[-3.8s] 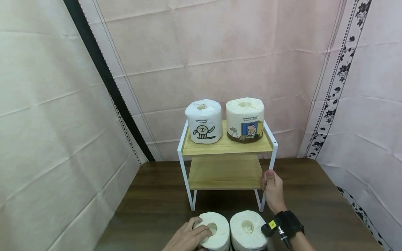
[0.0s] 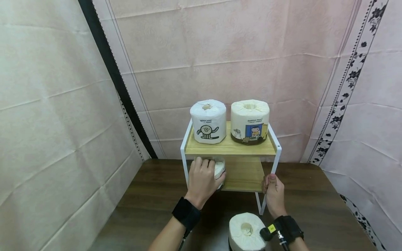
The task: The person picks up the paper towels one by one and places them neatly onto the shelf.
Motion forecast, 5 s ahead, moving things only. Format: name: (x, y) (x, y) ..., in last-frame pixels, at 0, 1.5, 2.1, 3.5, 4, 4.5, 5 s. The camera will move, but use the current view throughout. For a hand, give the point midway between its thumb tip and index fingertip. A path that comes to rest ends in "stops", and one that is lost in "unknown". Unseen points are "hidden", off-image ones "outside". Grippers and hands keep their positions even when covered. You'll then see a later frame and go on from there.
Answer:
left hand: (217, 169) (210, 170) (204, 168) (213, 171) (216, 169) (216, 170) (211, 173)

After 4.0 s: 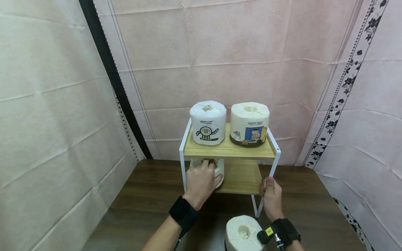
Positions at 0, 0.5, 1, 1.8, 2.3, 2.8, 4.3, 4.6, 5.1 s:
left hand: (215, 171) (215, 171) (210, 174) (199, 169) (200, 168) (207, 171) (200, 172) (196, 169) (198, 169)

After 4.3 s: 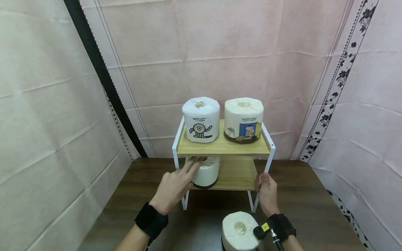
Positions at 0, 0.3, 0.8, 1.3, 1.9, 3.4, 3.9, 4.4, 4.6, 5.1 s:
left hand: (194, 171) (191, 167) (192, 167) (197, 171) (199, 172) (207, 166) stops

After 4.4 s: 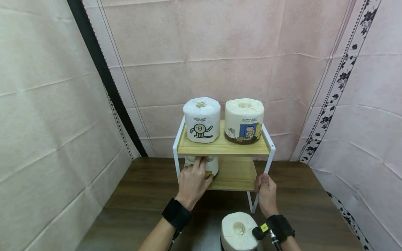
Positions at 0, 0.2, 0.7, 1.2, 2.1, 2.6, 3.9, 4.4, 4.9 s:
left hand: (208, 165) (209, 165) (207, 167) (204, 169) (199, 170) (205, 166) (203, 166) (200, 173) (192, 178)

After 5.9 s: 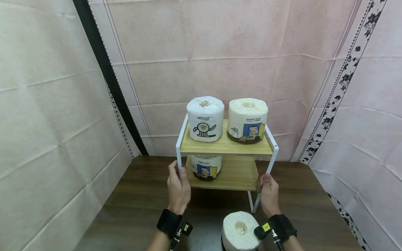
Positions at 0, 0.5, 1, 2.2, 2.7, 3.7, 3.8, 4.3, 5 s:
cream paper roll with blue cartoon wrapper: (240, 234) (240, 234) (240, 234) (240, 234) (240, 234) (241, 235) (241, 234) (241, 235) (247, 231)
right hand: (262, 179) (262, 179) (262, 179) (267, 175) (265, 195) (229, 235) (229, 235) (231, 234) (238, 230)

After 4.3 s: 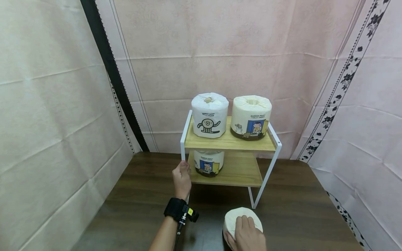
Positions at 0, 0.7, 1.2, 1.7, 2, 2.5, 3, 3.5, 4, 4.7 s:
cream paper roll with blue cartoon wrapper: (242, 230) (250, 226) (252, 219) (251, 211) (251, 205) (251, 192) (252, 180) (248, 170) (244, 167) (243, 166)
right hand: (233, 229) (240, 225) (241, 219) (243, 211) (242, 206) (242, 193) (244, 180) (242, 170) (238, 165) (231, 164)

